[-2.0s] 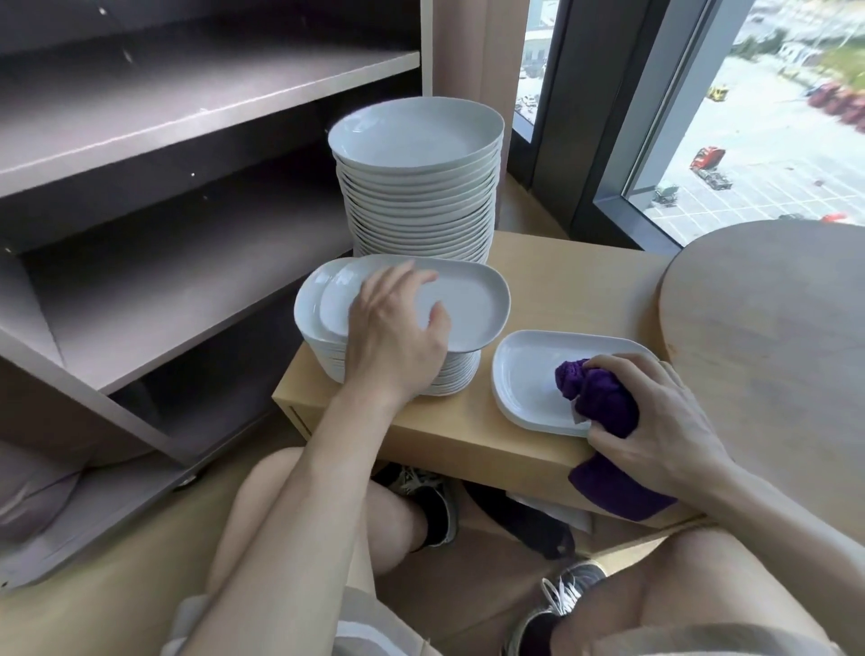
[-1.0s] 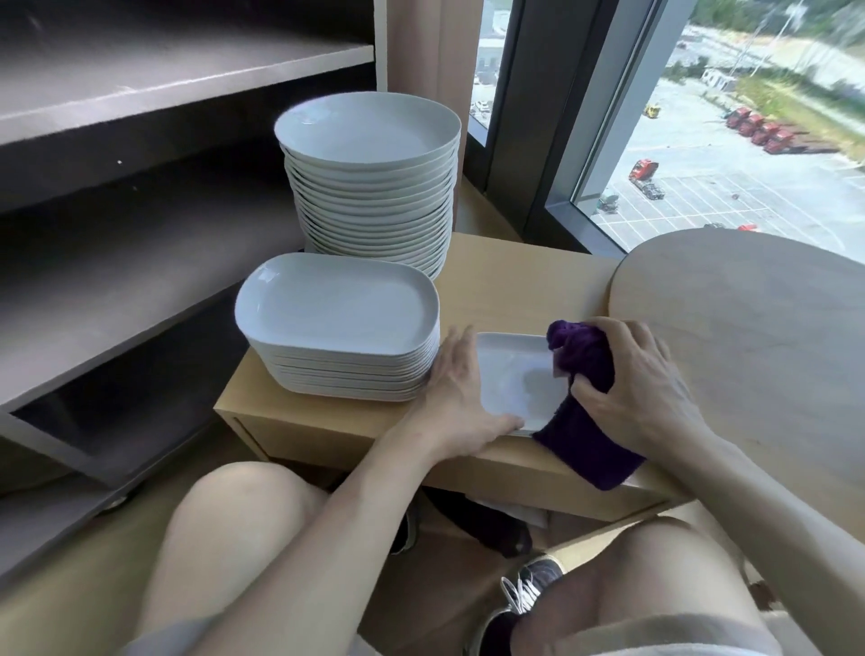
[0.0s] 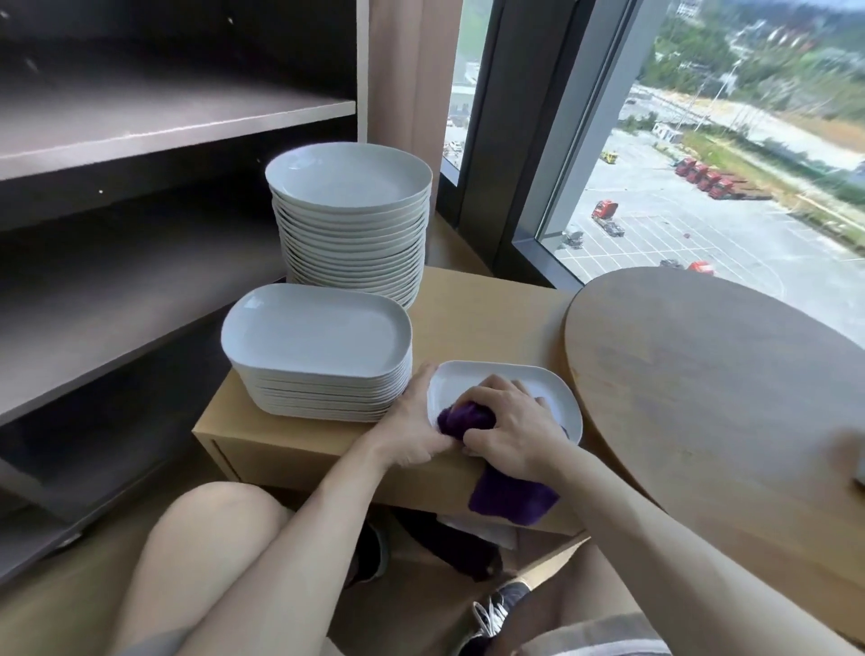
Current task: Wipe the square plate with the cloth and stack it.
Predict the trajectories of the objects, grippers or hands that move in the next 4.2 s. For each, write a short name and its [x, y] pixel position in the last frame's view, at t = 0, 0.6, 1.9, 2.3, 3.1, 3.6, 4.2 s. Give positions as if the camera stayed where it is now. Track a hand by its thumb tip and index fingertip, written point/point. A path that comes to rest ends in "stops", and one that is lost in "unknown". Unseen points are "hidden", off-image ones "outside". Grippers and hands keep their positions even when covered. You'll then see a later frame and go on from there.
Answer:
purple cloth: [497, 464] [549, 439] [527, 421] [490, 436] [542, 432] [491, 425] [525, 440]
left hand: [464, 446]/[441, 362] [470, 449]/[453, 368] [463, 445]/[446, 369] [455, 437]/[458, 370] [455, 444]/[437, 368] [458, 448]/[453, 374] [463, 448]/[443, 368]
right hand: [467, 435]/[451, 408] [511, 386]/[509, 375] [495, 380]/[487, 362] [448, 410]/[441, 384] [503, 398]/[505, 376] [446, 385]/[441, 368] [506, 427]/[519, 374]

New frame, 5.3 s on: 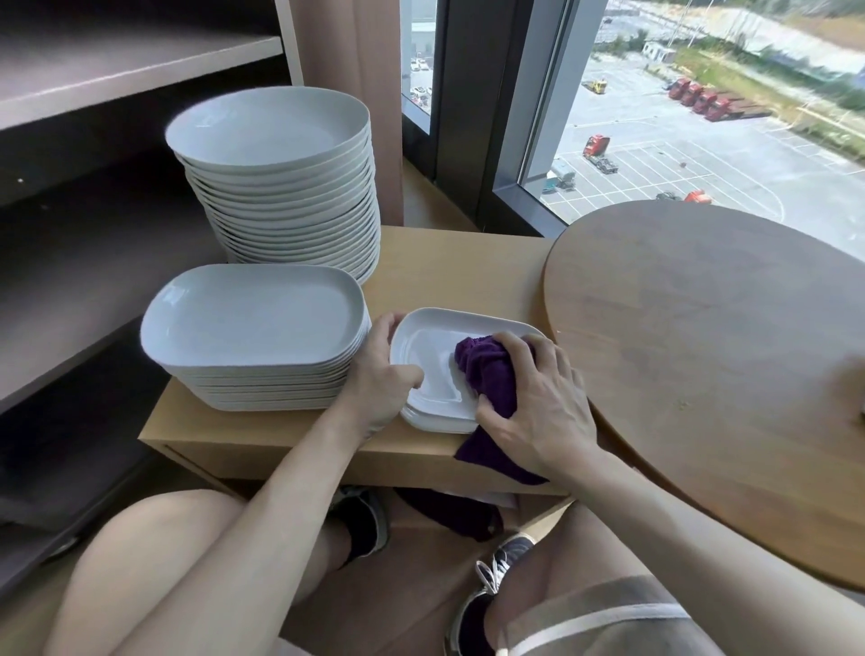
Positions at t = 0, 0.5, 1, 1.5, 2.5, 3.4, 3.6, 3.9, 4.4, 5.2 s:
purple cloth: [493, 402] [493, 408] [493, 407] [495, 408] [494, 388] [504, 398] [497, 404] [493, 399] [516, 396] [449, 399]
white rectangular plate: [468, 364] [472, 374] [474, 375] [476, 376] [466, 355] [276, 301] [266, 314] [255, 313] stops
white rectangular plate: hidden hidden hidden hidden [448, 388] [448, 388] [448, 388] [448, 388] [467, 378] [473, 378]
left hand: [420, 378]/[425, 328] [463, 415]/[421, 323] [444, 431]/[438, 352] [442, 431]/[432, 353] [405, 340]/[422, 290] [204, 291]/[182, 272] [274, 282]/[243, 250] [427, 335]/[427, 304] [432, 412]/[412, 352] [436, 425]/[421, 336]
right hand: [481, 395]/[499, 337] [479, 404]/[490, 344] [480, 404]/[490, 344] [482, 403]/[493, 342] [486, 381]/[489, 321] [493, 386]/[490, 332] [487, 391]/[485, 335] [489, 370]/[482, 329] [539, 320]/[509, 340] [430, 380]/[426, 329]

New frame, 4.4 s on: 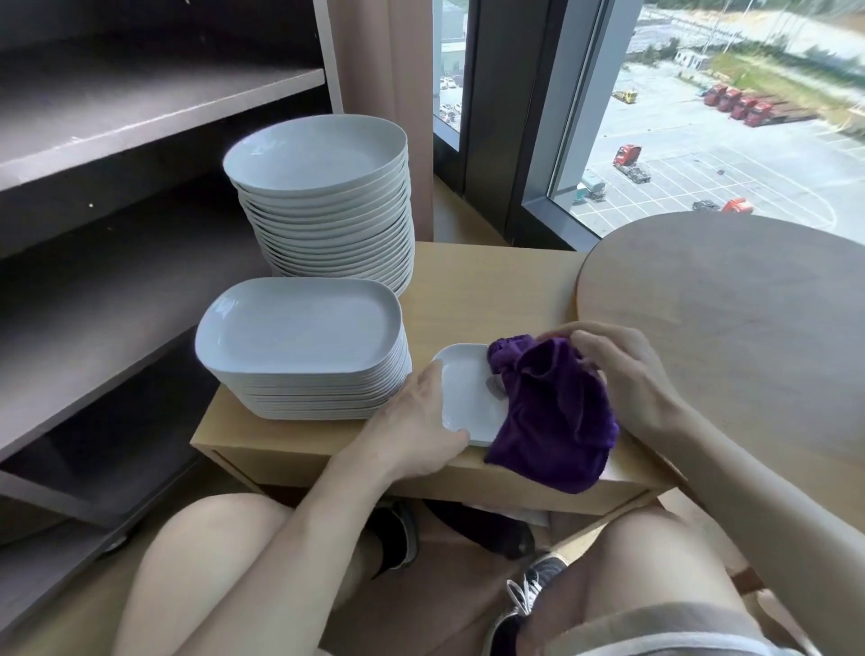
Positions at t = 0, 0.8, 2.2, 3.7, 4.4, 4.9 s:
purple cloth: [551, 411] [483, 413] [482, 407] [502, 407] [567, 438] [535, 402]
left hand: [466, 425]/[446, 365] [470, 438]/[455, 349] [465, 426]/[459, 351] [452, 412]/[459, 345] [473, 441]/[444, 345] [468, 436]/[459, 364]
right hand: [575, 335]/[544, 354] [463, 393]/[459, 342] [458, 389]/[435, 364] [446, 390]/[435, 366] [548, 421]/[539, 381] [503, 387]/[494, 345]

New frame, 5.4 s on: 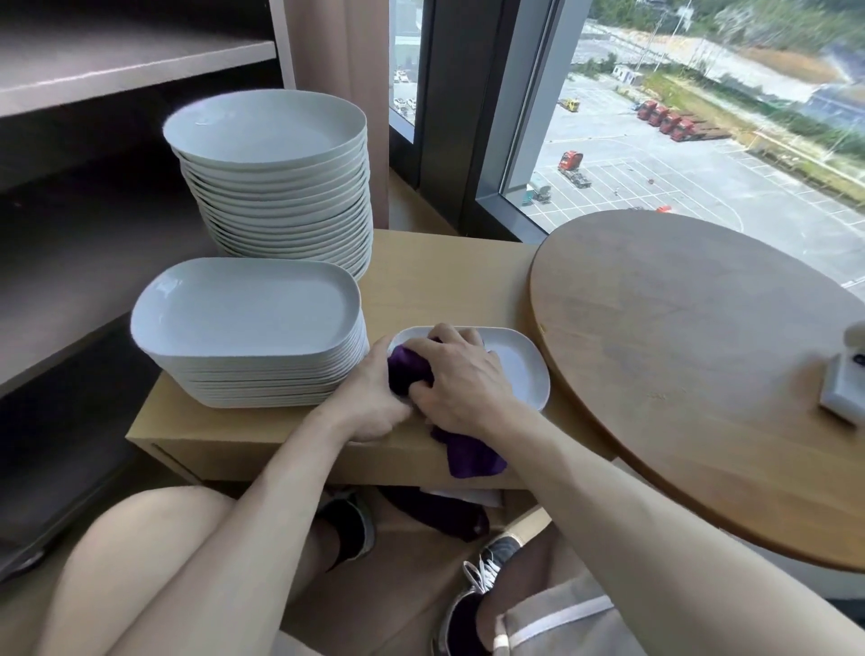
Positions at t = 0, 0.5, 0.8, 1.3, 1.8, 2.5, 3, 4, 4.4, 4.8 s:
purple cloth: [446, 413] [524, 419] [508, 403] [513, 378] [513, 398] [505, 392] [448, 396] [490, 377] [487, 417] [502, 426]
white rectangular plate: [469, 371] [469, 366] [470, 360] [377, 299] [269, 301] [247, 302] stops
left hand: [420, 402]/[422, 346] [445, 421]/[397, 341] [456, 411]/[412, 329] [296, 304]/[326, 247] [145, 307]/[144, 262] [440, 402]/[413, 344] [443, 410]/[416, 335] [437, 407]/[403, 340] [435, 416]/[415, 351] [435, 397]/[427, 354]
right hand: [418, 383]/[405, 352] [508, 389]/[486, 345] [498, 374]/[477, 331] [509, 347]/[493, 300] [509, 361]/[492, 322] [484, 390]/[494, 337] [424, 377]/[405, 345] [473, 364]/[462, 337] [475, 402]/[458, 358] [489, 410]/[472, 366]

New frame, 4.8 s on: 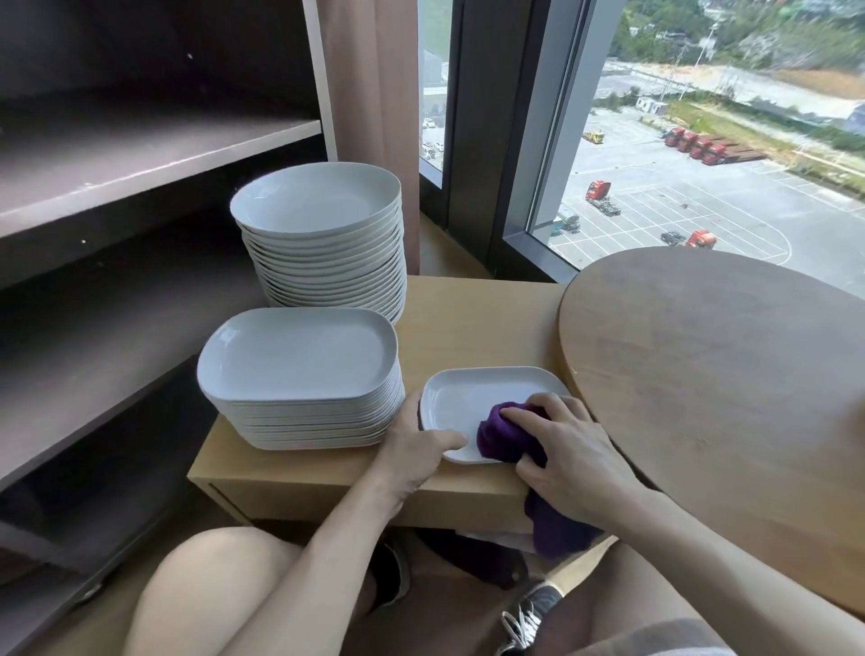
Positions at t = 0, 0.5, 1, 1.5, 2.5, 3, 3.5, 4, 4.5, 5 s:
purple cloth: [535, 471] [532, 464] [511, 476] [500, 485] [543, 444] [548, 434] [545, 456] [539, 460] [548, 448] [516, 454]
white rectangular plate: [495, 413] [501, 410] [515, 434] [517, 437] [481, 408] [350, 331] [328, 346] [294, 350] stops
left hand: [468, 442]/[459, 399] [461, 435]/[457, 395] [446, 454]/[463, 436] [440, 462]/[435, 472] [423, 392]/[422, 379] [260, 336]/[252, 320] [264, 342]/[225, 328] [411, 390]/[383, 344] [463, 448]/[448, 395] [473, 495]/[442, 409]
right hand: [521, 454]/[503, 409] [519, 444]/[501, 396] [501, 463]/[482, 416] [487, 477]/[469, 432] [536, 411]/[521, 368] [545, 399]/[528, 355] [538, 418]/[521, 378] [531, 430]/[514, 388] [543, 406]/[532, 366] [501, 423]/[497, 395]

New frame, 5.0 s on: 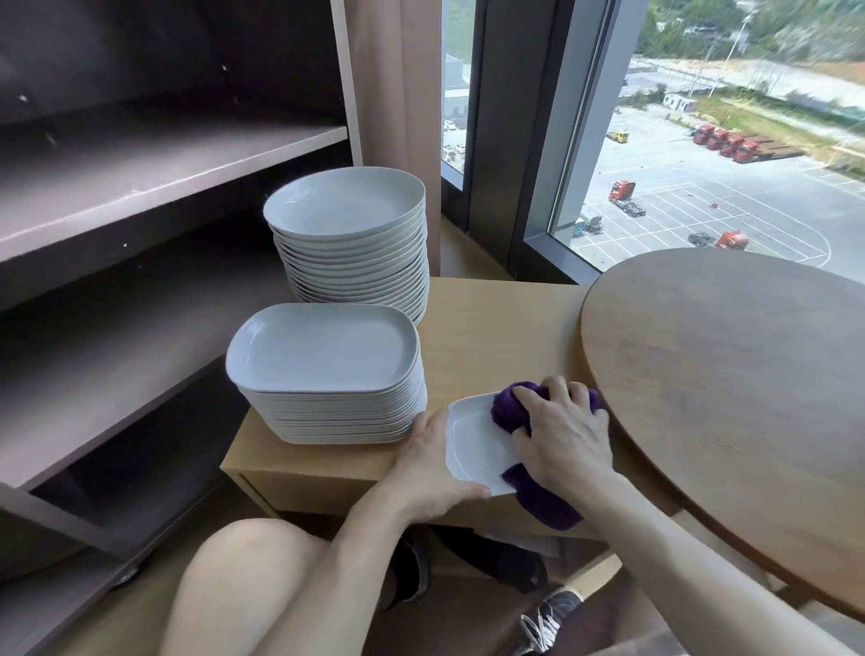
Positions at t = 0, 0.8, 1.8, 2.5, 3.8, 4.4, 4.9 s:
purple cloth: [538, 453] [603, 474] [608, 468] [520, 508] [588, 440] [562, 466] [532, 457]
white rectangular plate: [515, 441] [515, 434] [517, 433] [521, 429] [502, 396] [338, 352] [344, 353]
left hand: [495, 492]/[464, 407] [498, 488]/[459, 400] [498, 487]/[458, 408] [494, 474]/[458, 416] [435, 389]/[439, 390] [244, 426]/[281, 398] [530, 433]/[510, 410]
right hand: [523, 422]/[519, 394] [569, 450]/[558, 439] [562, 429]/[566, 436] [498, 470]/[485, 442] [597, 398]/[596, 346] [563, 419]/[553, 373] [514, 466]/[547, 371]

